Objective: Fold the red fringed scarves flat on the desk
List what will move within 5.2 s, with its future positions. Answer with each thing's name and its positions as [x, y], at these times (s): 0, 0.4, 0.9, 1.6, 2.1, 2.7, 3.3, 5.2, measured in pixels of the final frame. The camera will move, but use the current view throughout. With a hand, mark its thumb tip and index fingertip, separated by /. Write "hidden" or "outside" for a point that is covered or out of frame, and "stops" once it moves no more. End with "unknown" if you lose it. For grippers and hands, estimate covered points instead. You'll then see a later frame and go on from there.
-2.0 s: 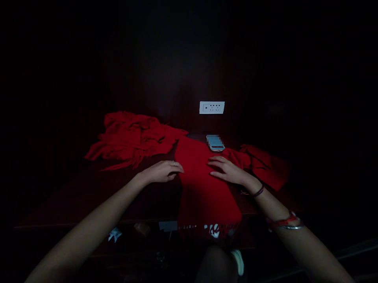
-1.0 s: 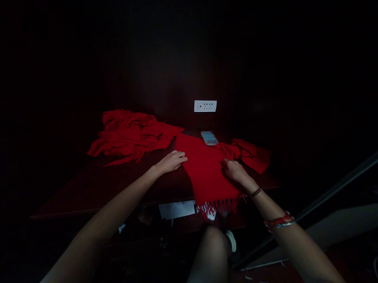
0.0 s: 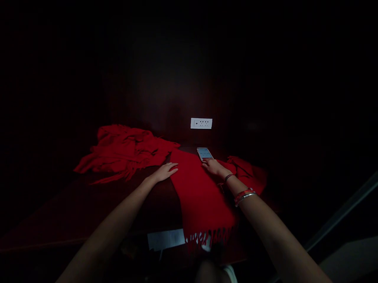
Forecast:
red fringed scarf: [201, 190] [200, 189] [202, 190] [201, 190] [201, 190] [201, 190] [200, 187] [237, 174]
left hand: [178, 170]/[179, 164] [175, 168]/[178, 161] [175, 169]/[178, 162] [183, 183]/[185, 171] [181, 182]/[182, 170] [174, 174]/[178, 168] [174, 172]/[178, 168] [221, 179]/[217, 165]
right hand: [203, 164]/[202, 162] [207, 166]/[208, 165] [207, 162]/[208, 158] [201, 173]/[206, 167] [194, 173]/[198, 165] [179, 182]/[180, 173] [179, 175]/[186, 172] [249, 157]/[247, 157]

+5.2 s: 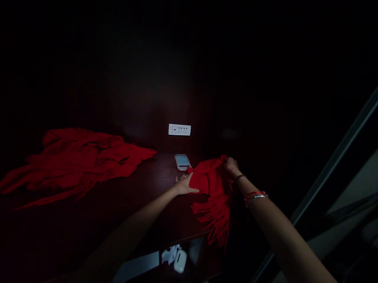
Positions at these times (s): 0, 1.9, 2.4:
red fringed scarf: [211, 182] [160, 194] [157, 196]
left hand: [196, 188]/[193, 173] [165, 169]/[161, 163] [164, 175]/[162, 168]
right hand: [223, 164]/[222, 164] [186, 168]/[187, 165] [192, 179]/[193, 169]

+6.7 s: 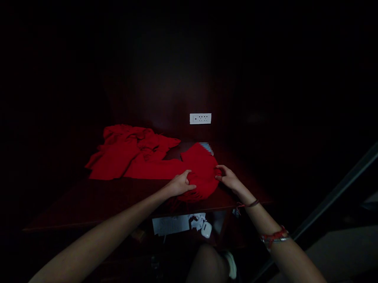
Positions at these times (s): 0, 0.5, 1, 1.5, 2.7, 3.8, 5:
red fringed scarf: [192, 169] [203, 175] [199, 182] [194, 179] [195, 180] [198, 179] [204, 180]
left hand: [195, 183]/[192, 173] [192, 179]/[196, 177] [192, 170]/[188, 161] unknown
right hand: [215, 176]/[215, 167] [223, 179]/[222, 169] [209, 176]/[208, 165] [206, 165]/[207, 164] [199, 161]/[201, 153] [223, 161]/[221, 157] [229, 166]/[236, 154]

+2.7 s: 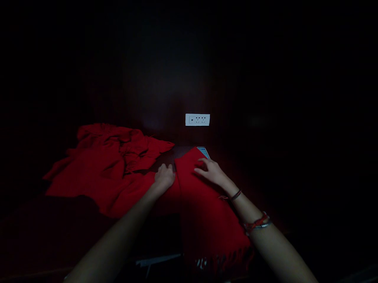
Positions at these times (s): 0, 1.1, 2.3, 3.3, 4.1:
red fringed scarf: [189, 195] [192, 193] [200, 194] [201, 195] [181, 195]
left hand: [175, 173]/[171, 167] [162, 179]/[159, 170] [212, 184]/[206, 171] [211, 184]/[199, 167] [165, 170]/[163, 162]
right hand: [195, 172]/[197, 161] [224, 171]/[222, 168] [231, 179]/[239, 163] [230, 180]/[239, 166] [204, 156]/[196, 147]

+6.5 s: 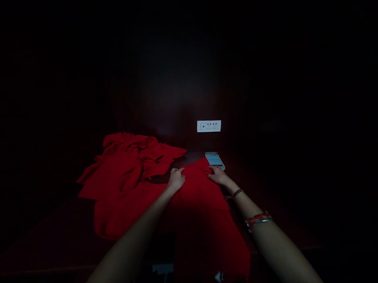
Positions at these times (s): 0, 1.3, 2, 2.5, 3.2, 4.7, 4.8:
left hand: [182, 176]/[183, 169] [184, 172]/[185, 166] [192, 168]/[191, 171] [189, 166]/[186, 167] [183, 178]/[184, 171] stops
right hand: [209, 174]/[207, 167] [200, 174]/[200, 175] [203, 176]/[204, 177] [208, 173]/[205, 171] [199, 179]/[201, 169] [217, 179]/[220, 183] [215, 178]/[218, 183]

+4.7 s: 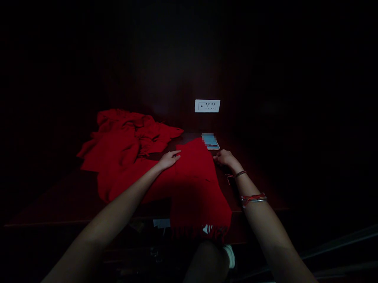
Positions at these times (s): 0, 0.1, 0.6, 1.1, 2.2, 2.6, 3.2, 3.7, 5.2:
left hand: [180, 156]/[180, 151] [180, 156]/[180, 151] [181, 155]/[179, 148] [177, 154]/[179, 149] [180, 169]/[183, 169] [183, 167]/[182, 168] [177, 171]/[183, 170] [182, 169]/[184, 170] [184, 165]/[182, 154]
right hand: [212, 157]/[214, 160] [209, 156]/[212, 160] [211, 151]/[212, 153] unknown

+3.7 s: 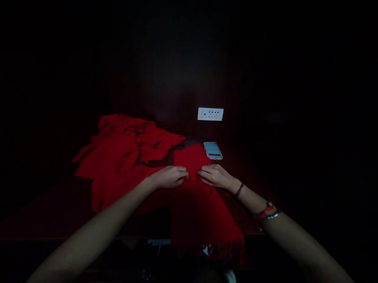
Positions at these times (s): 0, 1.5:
left hand: [183, 179]/[185, 181] [186, 175]/[184, 163]
right hand: [202, 178]/[200, 177] [194, 175]/[194, 164]

